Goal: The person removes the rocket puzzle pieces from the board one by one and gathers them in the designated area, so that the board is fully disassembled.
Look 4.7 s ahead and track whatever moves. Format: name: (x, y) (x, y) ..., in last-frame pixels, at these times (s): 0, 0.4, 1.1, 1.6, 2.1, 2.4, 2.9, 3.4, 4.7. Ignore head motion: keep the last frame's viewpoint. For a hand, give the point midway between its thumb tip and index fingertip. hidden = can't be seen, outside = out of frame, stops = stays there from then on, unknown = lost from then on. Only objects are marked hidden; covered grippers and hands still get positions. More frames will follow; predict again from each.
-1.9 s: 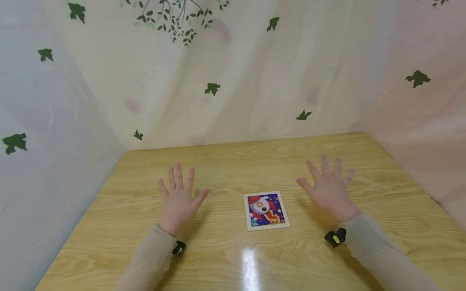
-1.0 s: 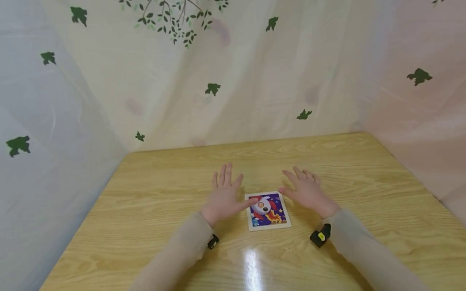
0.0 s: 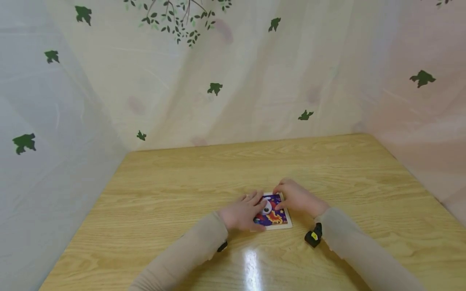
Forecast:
purple corner puzzle piece: (276, 199) (276, 199) (276, 199) (277, 194) (278, 192) (276, 192) (282, 185) (296, 182) (332, 172)
right hand: (274, 201) (274, 201) (275, 195) (275, 195) (276, 192) (274, 191) (280, 184) (295, 181) (328, 171)

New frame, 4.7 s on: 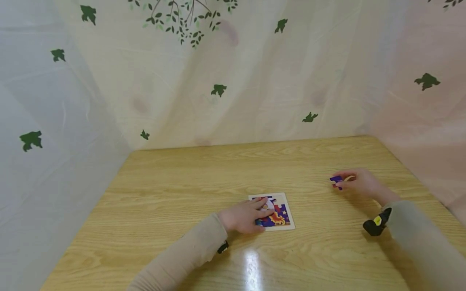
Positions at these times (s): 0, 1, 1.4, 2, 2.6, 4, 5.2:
purple corner puzzle piece: (337, 182) (345, 185) stops
right hand: (334, 180) (343, 184) (344, 186) (345, 186) (339, 185) (278, 197) (271, 203)

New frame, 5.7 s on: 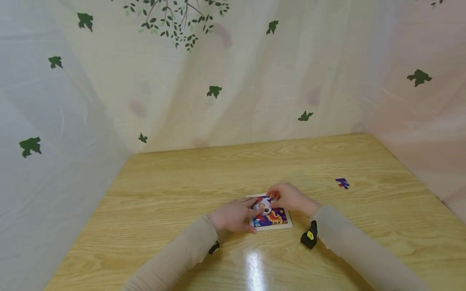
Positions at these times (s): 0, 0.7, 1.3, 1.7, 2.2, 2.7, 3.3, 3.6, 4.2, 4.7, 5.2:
white, red and purple puzzle piece: (266, 200) (266, 200) (267, 197) (267, 196) (276, 187) (309, 171) (326, 179) (328, 182) (328, 186) (327, 182) (328, 182)
right hand: (269, 201) (268, 201) (268, 196) (269, 195) (278, 186) (306, 171) (324, 179) (326, 181) (325, 185) (323, 181) (325, 181)

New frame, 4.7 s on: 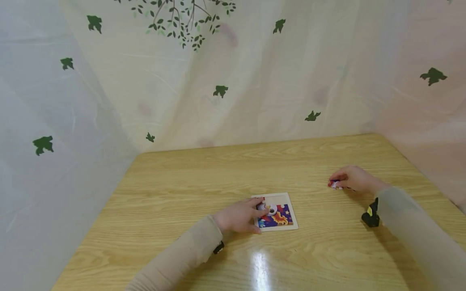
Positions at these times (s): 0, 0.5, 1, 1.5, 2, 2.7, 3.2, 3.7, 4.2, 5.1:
right hand: (332, 183) (334, 184) (334, 184) (322, 183) (298, 194) (276, 200) (275, 205) (269, 207) (261, 211) (264, 205)

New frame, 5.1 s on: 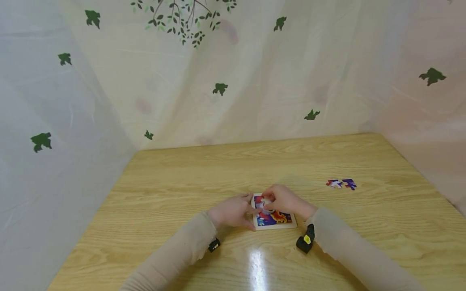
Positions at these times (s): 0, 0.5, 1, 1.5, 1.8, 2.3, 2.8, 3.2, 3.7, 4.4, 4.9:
red corner puzzle piece: (259, 200) (259, 200) (258, 201) (258, 200) (260, 198) (261, 193) (272, 188) (288, 183) (306, 183) (318, 184) (319, 183)
right hand: (263, 201) (263, 203) (263, 202) (262, 199) (261, 199) (261, 192) (272, 186) (287, 181) (304, 180) (316, 183) (318, 183)

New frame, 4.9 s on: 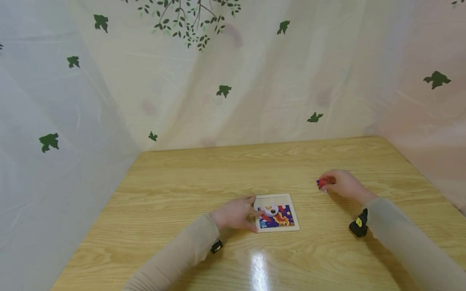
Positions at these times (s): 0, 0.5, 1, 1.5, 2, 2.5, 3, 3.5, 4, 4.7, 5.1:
left hand: (262, 222) (262, 222) (262, 220) (263, 221) (264, 222) (263, 224) (262, 223) (263, 223) (273, 231) stops
right hand: (321, 184) (321, 185) (321, 184) (317, 183) (304, 188) (287, 206) (282, 211) stops

